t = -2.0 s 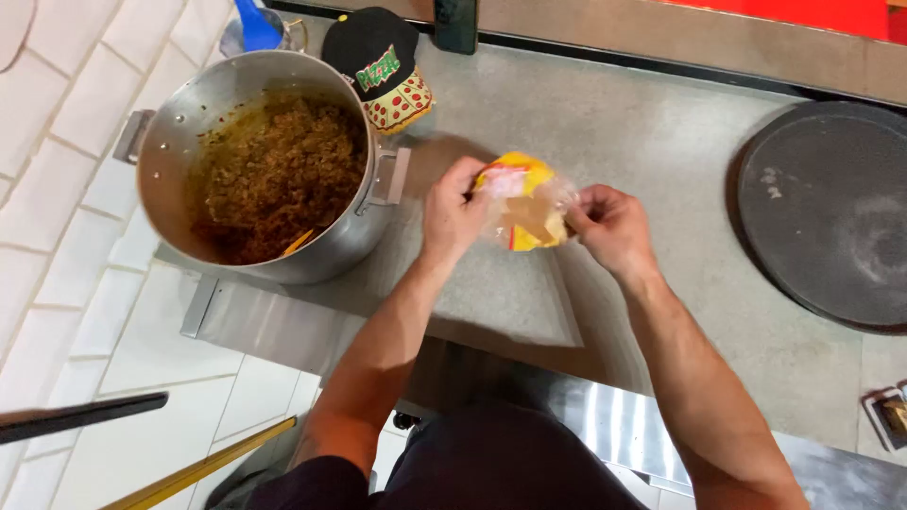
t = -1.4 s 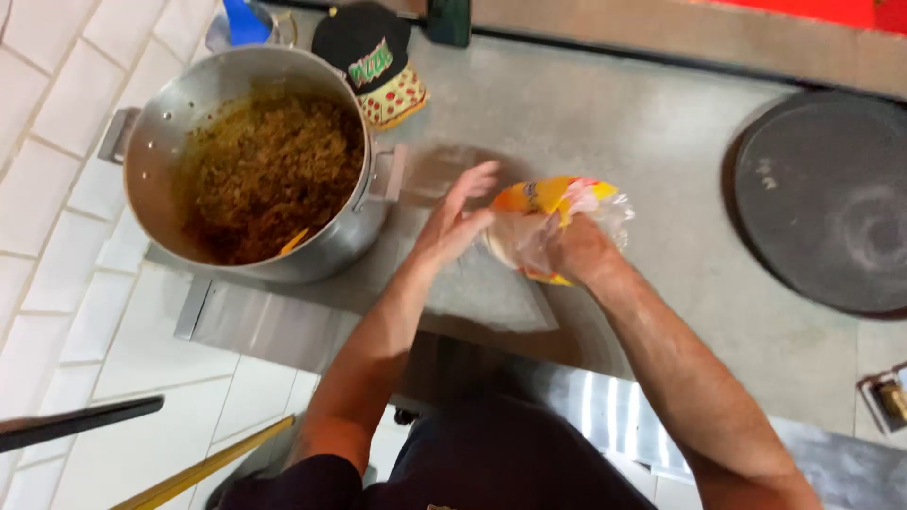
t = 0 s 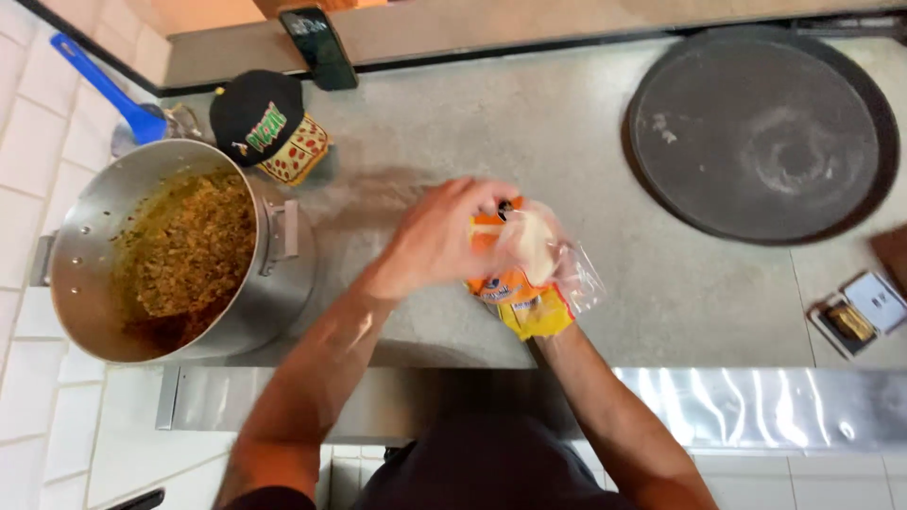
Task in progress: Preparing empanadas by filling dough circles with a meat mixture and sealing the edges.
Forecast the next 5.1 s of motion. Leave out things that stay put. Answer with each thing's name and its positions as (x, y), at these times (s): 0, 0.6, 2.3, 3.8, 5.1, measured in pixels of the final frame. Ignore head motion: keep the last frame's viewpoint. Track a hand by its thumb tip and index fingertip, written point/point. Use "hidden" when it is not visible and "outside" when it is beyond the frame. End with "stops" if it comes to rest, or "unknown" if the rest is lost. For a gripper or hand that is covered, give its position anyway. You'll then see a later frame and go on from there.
orange and clear plastic dough bag: (522, 269) (513, 258) hidden (503, 104) (503, 104)
stack of dough discs: (527, 246) (528, 239) (529, 302) (410, 236) (409, 237)
left hand: (516, 244)/(508, 207) (467, 191)/(463, 185) unknown
right hand: (567, 251)/(529, 218) (569, 240)/(522, 202) (572, 320)/(540, 274) (509, 316)/(509, 292) (496, 311)/(493, 290)

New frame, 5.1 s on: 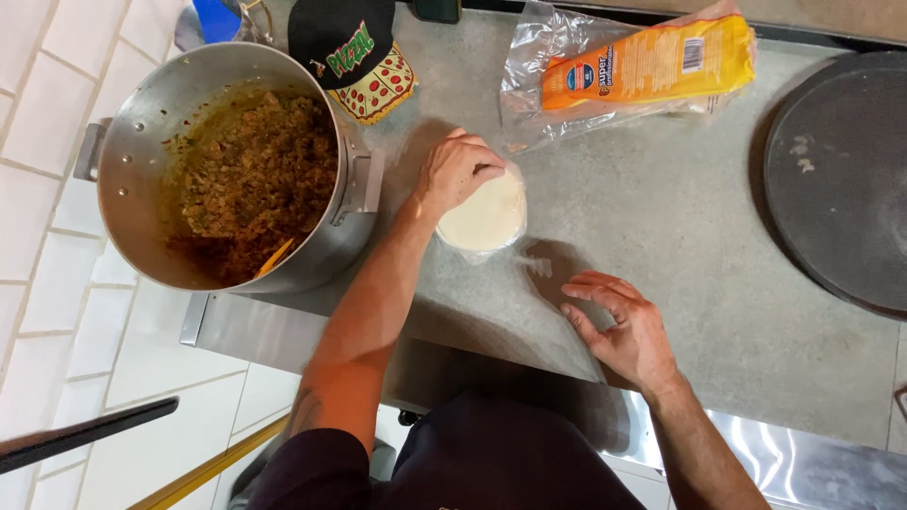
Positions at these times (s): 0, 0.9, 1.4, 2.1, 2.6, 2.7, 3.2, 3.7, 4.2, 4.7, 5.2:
single dough disc (empanada): hidden (474, 220) (512, 289) (563, 303) (590, 313) (593, 319) (644, 372) (695, 392) (530, 365) (241, 347) (39, 244)
clear plastic separator film: hidden hidden hidden (562, 340) (576, 332) (570, 339) (611, 335) (602, 317) (521, 339) stops
yellow-handled metal spoon: (275, 258) (275, 258) (275, 258) (275, 258) (275, 258) (275, 258) (275, 258) (275, 258) (275, 258) (275, 258) (293, 257)
left hand: (500, 171)/(497, 163) (461, 212)/(457, 204) (501, 297)/(493, 225) (585, 299)/(594, 300) (578, 298)/(579, 297) (574, 290)/(575, 291) (610, 260)/(600, 256) (598, 248)/(591, 223) (517, 316)/(565, 329) (183, 314)/(259, 289) outside/(45, 191)
right hand: (566, 310)/(567, 288) (474, 233)/(476, 207) (513, 264)/(503, 254) (619, 298)/(610, 275) (618, 311)/(591, 293) (623, 319)/(601, 294) (691, 370)/(662, 347) (735, 380)/(707, 362) (549, 346)/(531, 332) (353, 250)/(359, 232) (284, 253)/(331, 244)

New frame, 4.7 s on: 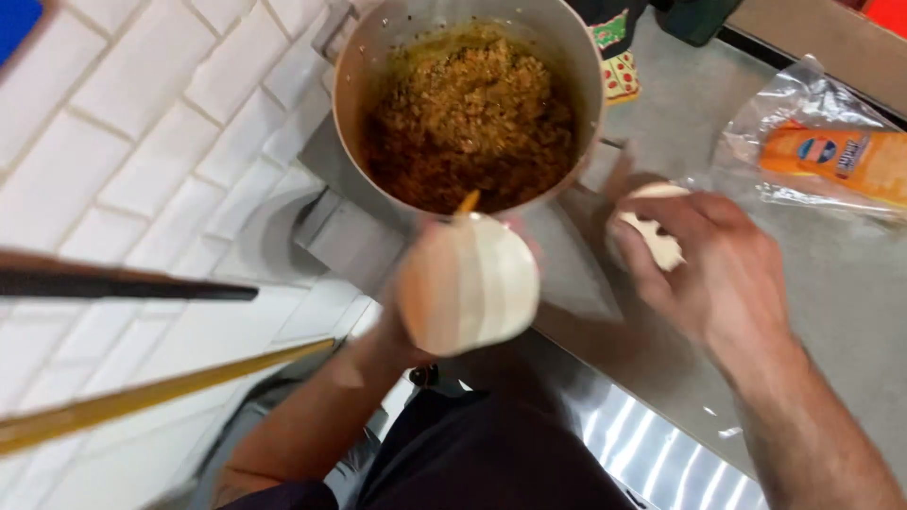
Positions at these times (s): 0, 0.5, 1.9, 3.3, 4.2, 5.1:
single dough disc (empanada): (468, 283) (306, 103) (368, 89) (416, 110) stops
yellow-handled metal spoon: (466, 205) (488, 213) (506, 156) (441, 93) (441, 100) (443, 109)
left hand: (424, 228)/(510, 234) (262, 68)/(331, 54) (329, 49)/(371, 45) (366, 78)/(406, 59) (377, 83)/(413, 72) (369, 82)/(411, 75)
right hand: (632, 234)/(637, 219) (480, 204)/(529, 213) (524, 154)/(533, 161) (452, 112)/(458, 100) (455, 123)/(462, 101) (468, 117)/(463, 134)

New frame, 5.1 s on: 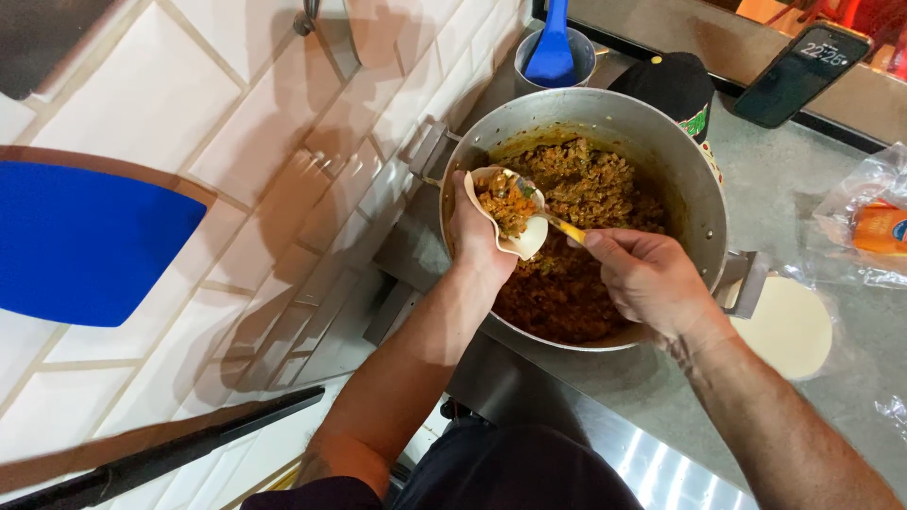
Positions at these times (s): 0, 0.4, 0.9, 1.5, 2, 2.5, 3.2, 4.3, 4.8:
single dough disc (empanada): (506, 211) (500, 201) (494, 198) (501, 200) (481, 206) (516, 209) (503, 206) (513, 212) (530, 230)
yellow-handled metal spoon: (557, 222) (642, 210) (576, 239) (585, 233) (644, 256) (611, 296) (640, 289) (607, 289) (617, 303)
left hand: (456, 176)/(502, 171) (452, 157)/(504, 158) (443, 162)/(495, 153) (451, 160)/(496, 157) (447, 163)/(486, 164) (468, 163)/(520, 162) (456, 163)/(501, 162) (465, 166)/(515, 163) (484, 177)/(536, 179)
right hand: (591, 237)/(576, 248) (670, 246)/(662, 227) (607, 279)/(611, 252) (636, 258)/(622, 258) (670, 279)/(677, 263) (631, 303)/(645, 298) (681, 334)/(682, 298) (623, 300)/(645, 304) (557, 300)/(584, 265)

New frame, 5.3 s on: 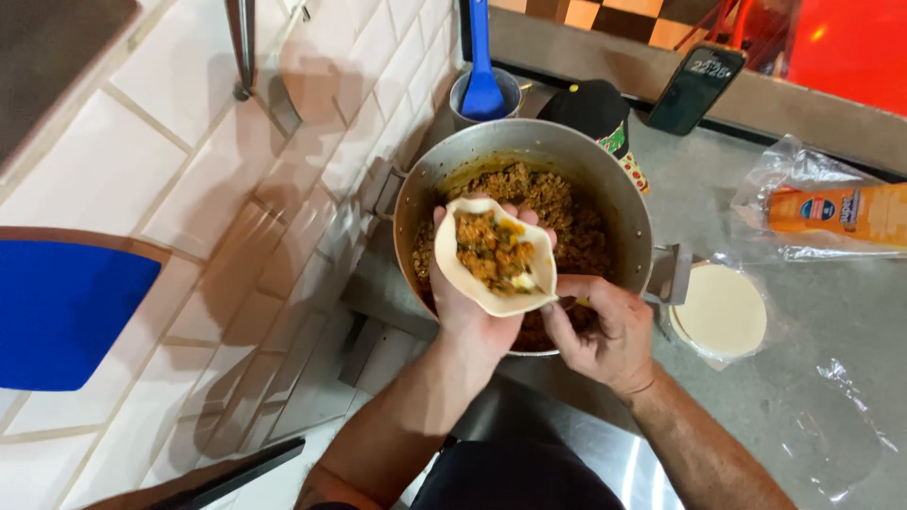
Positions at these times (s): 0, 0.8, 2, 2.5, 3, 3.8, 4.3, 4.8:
single dough disc (empanada): (495, 255) (513, 277) (534, 297) (535, 288) (537, 275) (547, 279) (562, 275) (567, 272)
left hand: (440, 212)/(486, 204) (443, 242)/(504, 216) (571, 329)/(542, 206) (565, 311)/(548, 206) (569, 301)/(543, 194) (592, 317)/(569, 223) (593, 321)/(576, 244) (591, 308)/(571, 247)
right hand: (543, 303)/(556, 289) (553, 312)/(572, 278) (593, 321)/(599, 296) (595, 304)/(594, 276) (590, 298)/(583, 268) (597, 287)/(594, 276) (603, 289)/(599, 271) (606, 278)/(601, 261)

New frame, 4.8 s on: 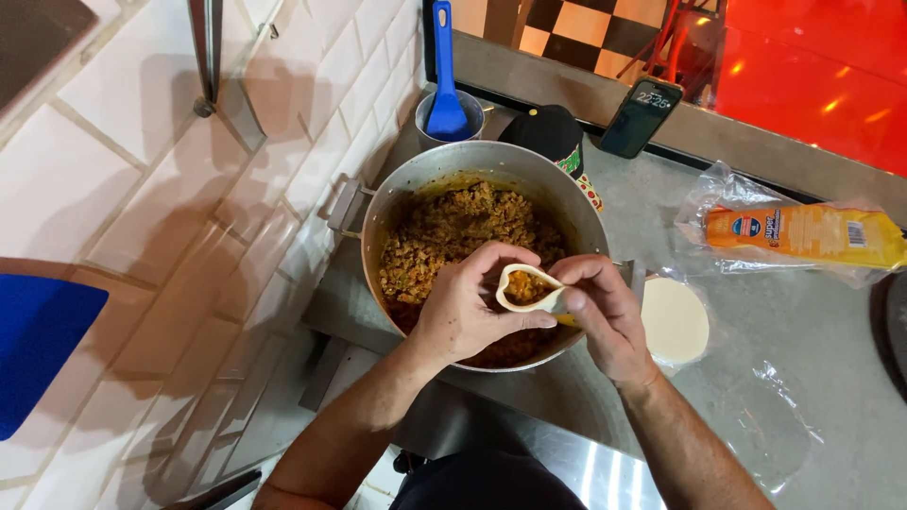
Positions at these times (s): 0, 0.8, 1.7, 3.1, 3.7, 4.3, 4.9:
single dough disc (empanada): (530, 290) (540, 287) (543, 298) (498, 246) (495, 251) (488, 252) (505, 269)
left hand: (552, 324)/(534, 266) (547, 308)/(544, 269) (550, 317)/(544, 287) (489, 245)/(501, 236) (502, 266)/(495, 235) (487, 255)/(489, 235) (513, 279)/(508, 249)
right hand: (566, 296)/(561, 281) (543, 287)/(542, 259) (538, 287)/(533, 265) (539, 337)/(504, 313) (523, 295)/(542, 292) (537, 328)/(526, 308) (528, 316)/(548, 308)

